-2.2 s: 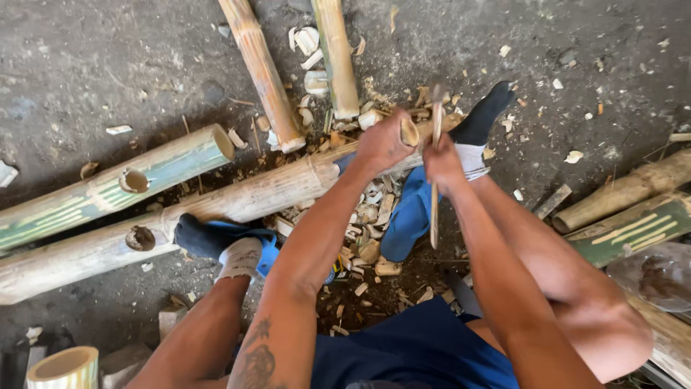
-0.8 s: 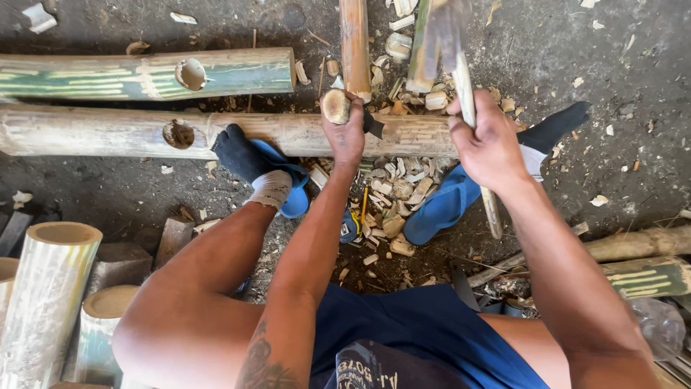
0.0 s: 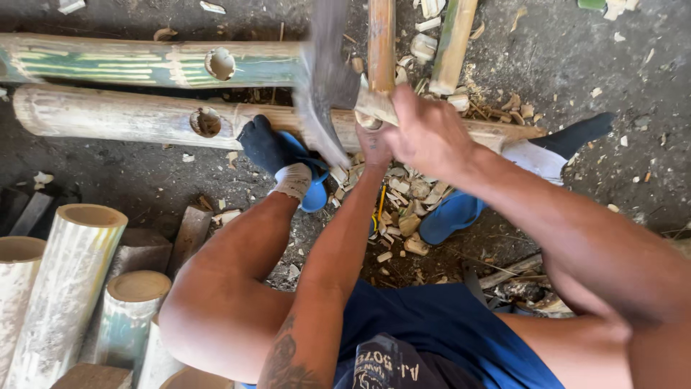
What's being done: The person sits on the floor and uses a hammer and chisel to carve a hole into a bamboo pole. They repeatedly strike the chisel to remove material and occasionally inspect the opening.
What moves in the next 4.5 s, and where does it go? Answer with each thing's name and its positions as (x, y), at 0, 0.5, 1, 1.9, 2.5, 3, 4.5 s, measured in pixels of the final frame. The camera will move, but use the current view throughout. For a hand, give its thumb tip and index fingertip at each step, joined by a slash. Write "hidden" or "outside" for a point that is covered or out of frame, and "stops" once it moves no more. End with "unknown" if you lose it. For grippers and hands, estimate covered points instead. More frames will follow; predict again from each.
claw hammer with wooden handle: (369, 104) (362, 104) (367, 113) (322, 50) (476, 164) (475, 180) (554, 145)
wooden-handled chisel: (371, 122) (369, 124) (371, 128) (362, 121) (381, 121) (437, 75) (493, 103)
left hand: (394, 113)/(389, 102) (397, 113)/(389, 103) (394, 119)/(388, 112) (389, 121)/(380, 107) (394, 109)/(388, 105) (456, 73)/(436, 49) (506, 121)/(510, 91)
right hand: (406, 111)/(399, 97) (395, 106)/(392, 98) (402, 110)/(400, 100) (385, 98)/(389, 78) (471, 171)/(473, 163) (465, 186)/(465, 183) (547, 172)/(550, 162)

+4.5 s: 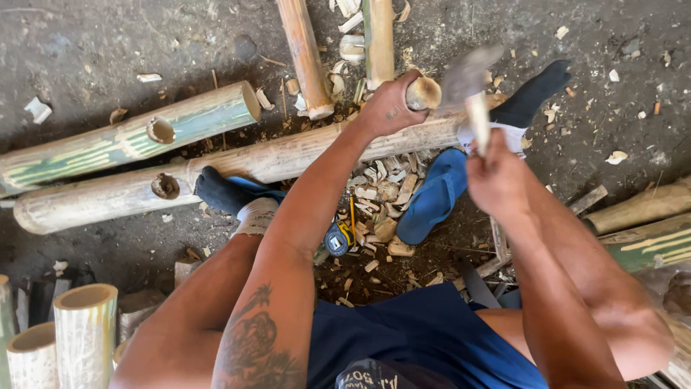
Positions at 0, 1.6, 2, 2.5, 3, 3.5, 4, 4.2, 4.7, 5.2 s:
claw hammer with wooden handle: (480, 130) (598, 103) (451, 148) (442, 175) (423, 168) (319, 110) (201, 151) (293, 157) (292, 158) (299, 159)
wooden-handled chisel: (408, 102) (414, 109) (408, 114) (274, 91) (301, 141) (301, 144) (297, 145) (308, 147) stops
left hand: (426, 116)/(423, 84) (427, 128)/(426, 96) (422, 129)/(423, 100) (275, 76)/(263, 63) (304, 123)/(297, 123) (314, 132)/(305, 127) (315, 133)/(306, 124) (319, 128)/(310, 121) (321, 124)/(313, 117) (324, 129)/(314, 123)
right hand: (481, 160)/(482, 149) (540, 128)/(540, 121) (443, 162)/(447, 155) (434, 190)/(435, 184) (418, 184)/(417, 176) (342, 156)/(331, 127) (266, 162)/(261, 150) (312, 155)/(305, 142) (314, 156)/(306, 140) (318, 156)/(313, 140)

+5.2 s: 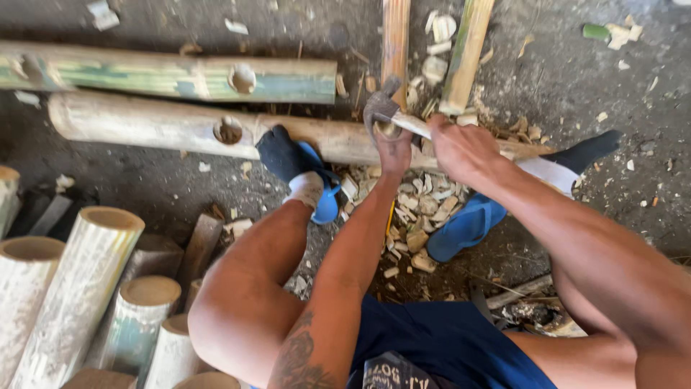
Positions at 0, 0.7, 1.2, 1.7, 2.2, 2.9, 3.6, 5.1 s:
claw hammer with wooden handle: (419, 128) (430, 131) (427, 129) (495, 192) (487, 193) (481, 200) (496, 202) outside
wooden-handled chisel: (391, 131) (388, 127) (391, 130) (412, 123) (457, 85) (494, 124) (492, 127) (491, 149)
left hand: (410, 118)/(403, 109) (407, 119)/(389, 103) (412, 125)/(405, 112) (424, 119)/(420, 110) (477, 69)/(442, 47) (509, 135)/(522, 102) (505, 147)/(518, 110) (493, 163)/(511, 128)
right hand: (443, 130)/(439, 115) (454, 149)/(455, 121) (449, 151)/(449, 130) (490, 199)/(489, 196) (477, 198)/(478, 195) (470, 198)/(473, 194) (485, 207)/(487, 204) (653, 198)/(674, 193)

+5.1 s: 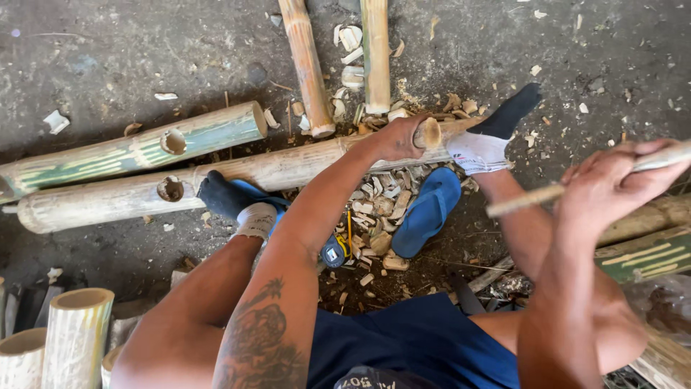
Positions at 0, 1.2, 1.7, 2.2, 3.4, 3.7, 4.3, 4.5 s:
claw hammer with wooden handle: (642, 163) (445, 179) (466, 173) (468, 178) (337, 125) (286, 154) (274, 160) (120, 143)
wooden-handled chisel: (416, 137) (418, 136) (405, 140) (405, 127) (308, 142) (297, 152) stops
left hand: (421, 151)/(429, 111) (420, 153)/(428, 123) (416, 154)/(417, 123) (421, 117)/(413, 96) (315, 136)/(309, 125) (311, 138)/(303, 132) (318, 136)/(312, 129) (312, 141)/(312, 131)
right hand: (563, 153)/(579, 144) (438, 186)/(441, 179) (456, 187)/(459, 183) (458, 192)/(460, 186) (346, 155)/(343, 138) (311, 153)/(306, 139) (297, 158)/(290, 141) (232, 162)/(205, 136)

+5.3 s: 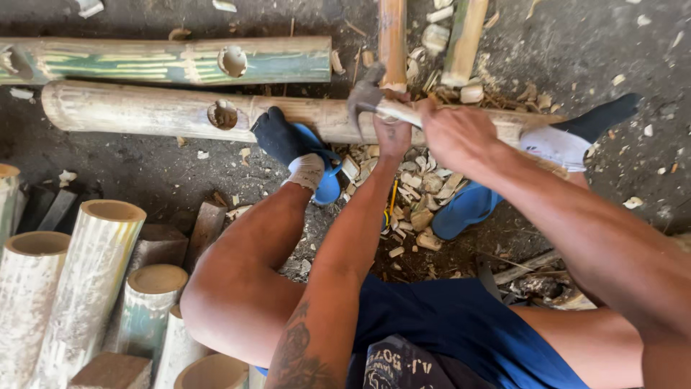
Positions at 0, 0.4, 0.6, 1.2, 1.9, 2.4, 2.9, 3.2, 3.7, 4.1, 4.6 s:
claw hammer with wooden handle: (408, 115) (409, 93) (416, 89) (449, 120) (512, 160) (504, 163) (507, 49) (415, 102) (400, 101) (366, 65) (410, 69)
wooden-handled chisel: (391, 120) (394, 106) (394, 100) (408, 129) (395, 77) (390, 85) (384, 100) (377, 105) (373, 108) (371, 104) (387, 105)
left hand: (412, 99)/(405, 89) (418, 102)/(406, 88) (418, 98)/(410, 87) (430, 135)/(422, 122) (406, 63)/(398, 55) (399, 69)/(392, 64) (402, 88)/(395, 81) (397, 93)/(391, 83) (395, 92)/(391, 85) (397, 96)/(388, 85) (408, 99)/(400, 91)
right hand: (442, 112)/(436, 96) (445, 92)/(440, 88) (452, 104)/(447, 87) (475, 153)/(479, 133) (502, 176)/(503, 171) (497, 178)/(497, 173) (512, 91)/(518, 76) (442, 104)/(434, 89) (422, 105)/(414, 86) (402, 80)/(397, 60) (426, 81)/(429, 73)

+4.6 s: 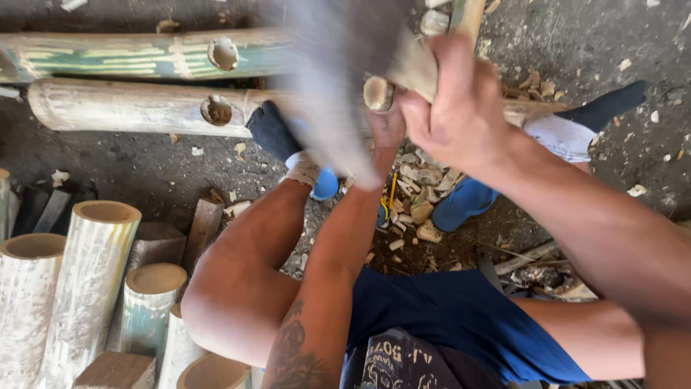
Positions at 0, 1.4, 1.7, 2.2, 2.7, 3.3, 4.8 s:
claw hammer with wooden handle: (405, 67) (433, 89) (463, 124) (507, 155) (501, 162) (540, 101) (393, 104)
wooden-handled chisel: (381, 99) (389, 96) (430, 135) (385, 94) (380, 103) (397, 104) (373, 112)
left hand: (402, 94)/(394, 85) (408, 92)/(402, 81) (442, 138)/(440, 125) (396, 82)/(385, 74) (393, 90)/(381, 85) (411, 93)/(409, 90) (392, 105)/(380, 96)
right hand: (422, 80)/(424, 71) (458, 121)/(459, 100) (478, 141)/(484, 119) (501, 169)/(503, 162) (494, 175)/(496, 170) (521, 130)/(534, 118) (434, 114)/(428, 95)

